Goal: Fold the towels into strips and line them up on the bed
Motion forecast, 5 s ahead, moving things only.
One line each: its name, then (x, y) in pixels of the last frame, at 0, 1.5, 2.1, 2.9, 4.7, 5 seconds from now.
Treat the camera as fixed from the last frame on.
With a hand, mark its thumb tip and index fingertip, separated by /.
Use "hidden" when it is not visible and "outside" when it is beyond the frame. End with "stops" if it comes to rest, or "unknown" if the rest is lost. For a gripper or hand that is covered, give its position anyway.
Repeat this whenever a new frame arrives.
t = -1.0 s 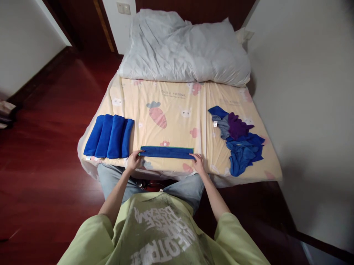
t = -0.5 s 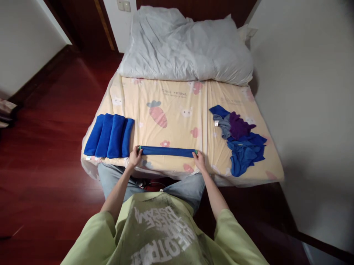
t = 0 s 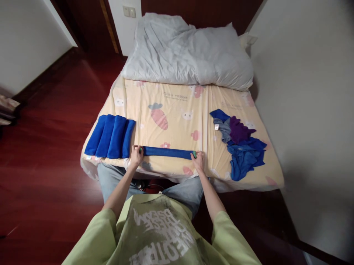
blue towel with green trim: (168, 152) (153, 156) (131, 136) (134, 136) stops
royal blue towel with white tag: (254, 147) (254, 147) (254, 147) (254, 147) (281, 108) (227, 137)
left hand: (142, 149)/(143, 148) (140, 131)/(143, 132) (137, 115)/(137, 117) (155, 138)/(161, 135) (172, 154)/(172, 152) (172, 164)/(173, 163)
right hand: (192, 153)/(195, 152) (171, 178)/(168, 178) (130, 162)/(129, 165) (139, 168)/(136, 167) outside/(350, 74) (249, 125)/(245, 125)

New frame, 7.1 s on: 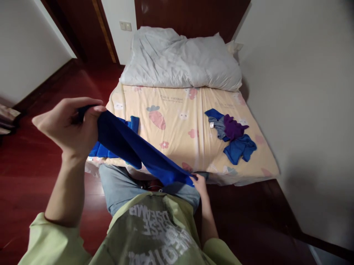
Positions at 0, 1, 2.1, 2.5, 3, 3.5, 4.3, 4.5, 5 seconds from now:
royal blue towel with white tag: (141, 151) (188, 147) (183, 148) stops
left hand: (96, 106)/(93, 101) (129, 124)/(129, 123) (143, 125)/(142, 126) (145, 124)/(144, 125) (147, 121)/(146, 122) (164, 135)/(159, 128) (158, 130)/(152, 125) stops
right hand: (190, 176)/(190, 175) (263, 153)/(260, 155) (227, 134)/(227, 141) (221, 133)/(221, 136) (221, 132)/(222, 134) (196, 136)/(200, 131) (223, 132)/(225, 133) (217, 134)/(220, 132) (232, 145)/(232, 143)

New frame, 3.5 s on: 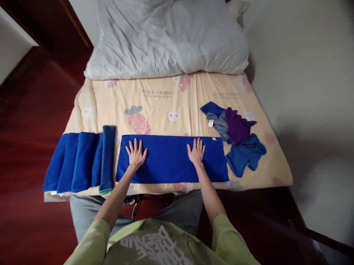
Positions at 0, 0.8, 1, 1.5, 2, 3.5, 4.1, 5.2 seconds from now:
left hand: (147, 149)/(141, 140) (139, 144)/(131, 137) (139, 144)/(131, 136) (136, 146)/(131, 138) (150, 167)/(148, 156) (137, 140)/(128, 132) (166, 178)/(171, 172) (173, 149)/(174, 146)
right hand: (188, 146)/(194, 138) (222, 135)/(225, 135) (215, 141)/(219, 137) (235, 152)/(235, 148) (183, 166)/(185, 156) (215, 143)/(222, 139) (175, 190)/(174, 188) (176, 183)/(174, 189)

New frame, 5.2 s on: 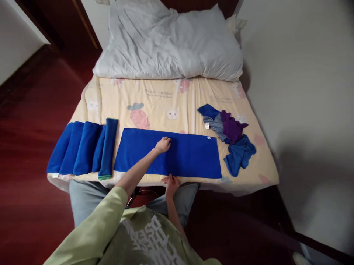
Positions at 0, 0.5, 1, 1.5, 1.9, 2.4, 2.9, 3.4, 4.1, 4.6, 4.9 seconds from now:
royal blue towel with white tag: (169, 154) (169, 153) (169, 153) (169, 152) (170, 149) (164, 133) (159, 121) (156, 109) (154, 153) stops
left hand: (169, 143)/(171, 141) (174, 132)/(173, 132) (172, 133)/(175, 134) (173, 132)/(175, 131) (169, 120)/(172, 118) (123, 105)/(122, 98) (93, 85)/(94, 84) (114, 74)/(111, 75) (132, 174)/(132, 170) (131, 176)/(130, 170) (130, 177)/(130, 176)
right hand: (170, 173)/(168, 178) (170, 173)/(167, 176) (169, 173)/(170, 174) (170, 173)/(171, 173) (183, 174)/(185, 171) (206, 137)/(211, 128) (209, 109)/(214, 104) (194, 85)/(198, 85) (175, 173)/(177, 173) (177, 176)/(178, 175) (177, 178)/(177, 179)

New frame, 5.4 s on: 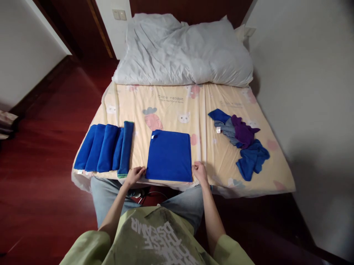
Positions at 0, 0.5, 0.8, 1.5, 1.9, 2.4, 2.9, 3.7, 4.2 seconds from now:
left hand: (146, 169)/(145, 174) (155, 133)/(153, 134) (159, 131)/(155, 128) (155, 130)/(154, 131) (156, 129)/(156, 129) (156, 128)/(155, 128) (157, 129)/(156, 128) (168, 139)/(166, 131) (168, 137)/(165, 129)
right hand: (192, 165)/(192, 163) (188, 140)/(189, 138) (188, 139)/(189, 137) (190, 136)/(189, 137) (189, 135)/(189, 136) (191, 135)/(192, 135) (189, 133)/(189, 135) (176, 137)/(181, 131) (180, 138)/(185, 131)

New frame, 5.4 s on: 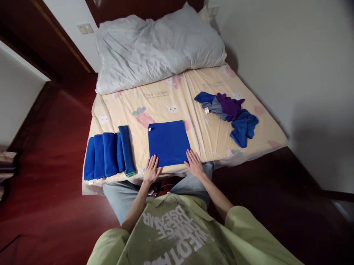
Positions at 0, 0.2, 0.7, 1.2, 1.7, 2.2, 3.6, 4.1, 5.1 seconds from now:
left hand: (161, 168)/(159, 157) (158, 170)/(157, 161) (153, 172)/(158, 168) (153, 169)/(157, 166) (152, 167)/(157, 165) (153, 169)/(156, 168) (151, 157)/(151, 157) stops
right hand: (185, 161)/(186, 151) (189, 164)/(188, 155) (192, 167)/(185, 162) (192, 163)/(185, 159) (192, 163)/(187, 160) (194, 165)/(188, 164) (191, 153)/(191, 153) stops

